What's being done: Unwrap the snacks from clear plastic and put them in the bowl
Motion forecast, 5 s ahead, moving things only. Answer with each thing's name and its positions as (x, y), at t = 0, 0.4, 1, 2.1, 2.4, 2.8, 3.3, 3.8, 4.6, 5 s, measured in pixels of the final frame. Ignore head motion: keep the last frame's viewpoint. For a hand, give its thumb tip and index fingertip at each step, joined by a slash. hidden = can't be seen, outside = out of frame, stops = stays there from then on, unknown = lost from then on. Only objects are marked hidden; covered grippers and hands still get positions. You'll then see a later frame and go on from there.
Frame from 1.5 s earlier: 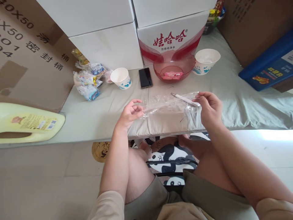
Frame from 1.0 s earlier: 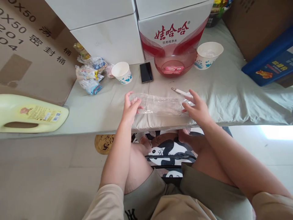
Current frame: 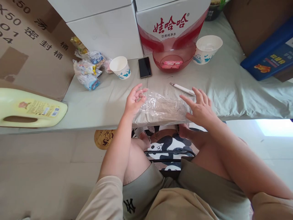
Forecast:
clear plastic wrap: (163, 109) (161, 109) (166, 105) (165, 111) (156, 110) (162, 97) (158, 104) (156, 99) (159, 104) (157, 105)
left hand: (147, 97)/(143, 84) (148, 99)/(142, 85) (149, 98)/(147, 86) (152, 94)/(150, 88) (150, 92)/(149, 86) (154, 89)/(159, 91) (155, 95)/(156, 93) (150, 89)/(151, 90) (152, 88)/(152, 89) (152, 92)/(152, 88)
right hand: (187, 111)/(181, 97) (173, 105)/(171, 100) (180, 102)/(179, 100) (175, 117)/(173, 99) (161, 113)/(160, 100) (167, 95)/(169, 95) (167, 101)/(166, 97) (175, 92)/(178, 89) (171, 89)/(171, 91) (163, 97)/(164, 100)

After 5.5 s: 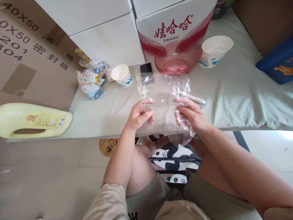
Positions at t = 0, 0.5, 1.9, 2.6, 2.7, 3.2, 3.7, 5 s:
clear plastic wrap: (164, 105) (164, 110) (165, 103) (175, 96) (175, 100) (177, 91) (220, 41) hidden
left hand: (155, 108)/(155, 101) (156, 101)/(156, 101) (153, 101)/(153, 100) (175, 101)/(171, 94) (181, 100)/(177, 94) (178, 91)/(168, 93) (212, 46)/(223, 38) (153, 110)/(155, 109)
right hand: (174, 108)/(169, 102) (177, 96)/(175, 93) (181, 100)/(177, 100) (179, 100)/(180, 102) (179, 99)/(177, 102) (189, 95)/(187, 95) (187, 96)/(186, 95) (175, 138)/(167, 137)

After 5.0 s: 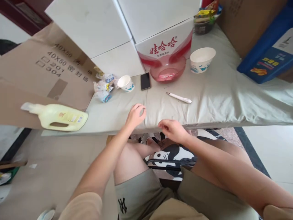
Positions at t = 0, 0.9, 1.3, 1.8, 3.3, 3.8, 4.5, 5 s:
red and blue snack packet: hidden hidden hidden hidden (105, 95) (92, 99) (109, 101) (140, 104)
clear plastic wrap: hidden hidden hidden hidden (103, 94) (92, 98) (109, 100) (139, 102)
blue cracker packet in clear plastic: (105, 97) (105, 97) (105, 97) (105, 97) hidden (105, 101) (128, 110) (127, 109)
left hand: (146, 109)/(148, 108) (144, 120)/(146, 115) (144, 120)/(146, 115) (144, 120)/(146, 115) (110, 98)/(102, 95) (95, 101)/(92, 97) (102, 100)/(107, 100) (140, 103)/(139, 98)
right hand: (163, 131)/(156, 131) (164, 216)/(159, 208) (160, 219)/outside (157, 189)/(164, 190) (112, 155)/(119, 164) (114, 154)/(120, 161) (132, 140)/(136, 144) (143, 107)/(147, 105)

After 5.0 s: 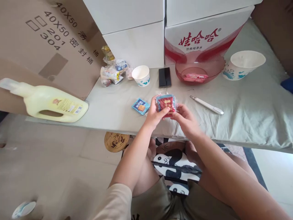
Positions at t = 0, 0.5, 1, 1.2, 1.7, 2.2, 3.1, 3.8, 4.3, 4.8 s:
white utility knife: (207, 105) (207, 105) (207, 105) (207, 105) (203, 103) (194, 101) (205, 102) (233, 102) stops
red and blue snack packet: (166, 105) (167, 99) (177, 103) (174, 106) (165, 97) (170, 96) (184, 104) (178, 107) (173, 105) (181, 106)
clear plastic wrap: (166, 103) (169, 96) (183, 102) (177, 105) (169, 99) (173, 97) (188, 104) (177, 106) (176, 106) (185, 106)
left hand: (170, 105)/(163, 97) (173, 105)/(169, 98) (177, 108)/(172, 100) (173, 101)/(167, 96) (172, 102)/(156, 90) (176, 105)/(163, 89) (185, 112)/(180, 96) (167, 102)/(167, 101) (166, 105)/(166, 99) (170, 110)/(172, 107)
right hand: (173, 111)/(173, 107) (169, 110)/(168, 105) (181, 106)/(187, 103) (181, 104)/(184, 101) (201, 103)/(202, 98) (200, 106)/(196, 114) (211, 105)/(210, 103) (197, 110)/(193, 109) (185, 116)/(183, 109) (199, 112)/(198, 101)

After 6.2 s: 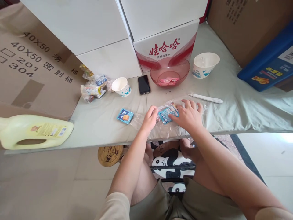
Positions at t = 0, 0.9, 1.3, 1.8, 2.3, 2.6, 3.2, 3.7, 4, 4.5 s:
red and blue snack packet: (168, 114) (195, 100) (179, 66) (168, 75) stops
clear plastic wrap: (173, 117) (166, 113) (166, 116) (164, 118) (177, 121) (174, 126) (170, 125) (174, 128) (169, 130) (167, 124)
left hand: (158, 108)/(158, 112) (148, 105)/(150, 107) (151, 105)/(152, 109) (151, 107)/(147, 103) (164, 128)/(164, 122) (163, 131)/(163, 121) (146, 123)/(149, 124) (148, 122)/(143, 114) (141, 112)/(142, 115) (139, 109)/(140, 115)
right hand: (172, 112)/(175, 107) (186, 102)/(188, 96) (176, 67)/(180, 64) (177, 121)/(172, 117) (176, 135)/(171, 130) (182, 128)/(178, 118) (196, 124)/(197, 126) (199, 119)/(203, 120) (195, 121)/(196, 110) (191, 123)/(193, 111)

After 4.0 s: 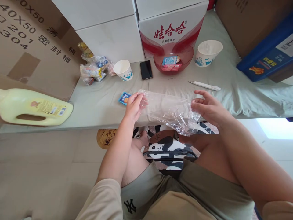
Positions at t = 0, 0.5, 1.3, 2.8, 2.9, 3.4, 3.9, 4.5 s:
clear plastic wrap: (168, 110) (166, 105) (166, 111) (172, 101) (172, 105) (170, 107) (171, 106) (168, 111)
left hand: (143, 92)/(143, 96) (141, 89)/(141, 96) (144, 93)/(139, 95) (170, 102)/(167, 98) (168, 101)/(167, 96) (162, 101)/(156, 93) (159, 104)/(161, 101) (159, 96)/(156, 95)
right hand: (193, 101)/(195, 93) (189, 104)/(192, 94) (194, 119)/(189, 104) (173, 99)/(176, 99) (175, 99)/(176, 100) (182, 97)/(184, 93) (181, 102)/(180, 101) (176, 104)/(180, 103)

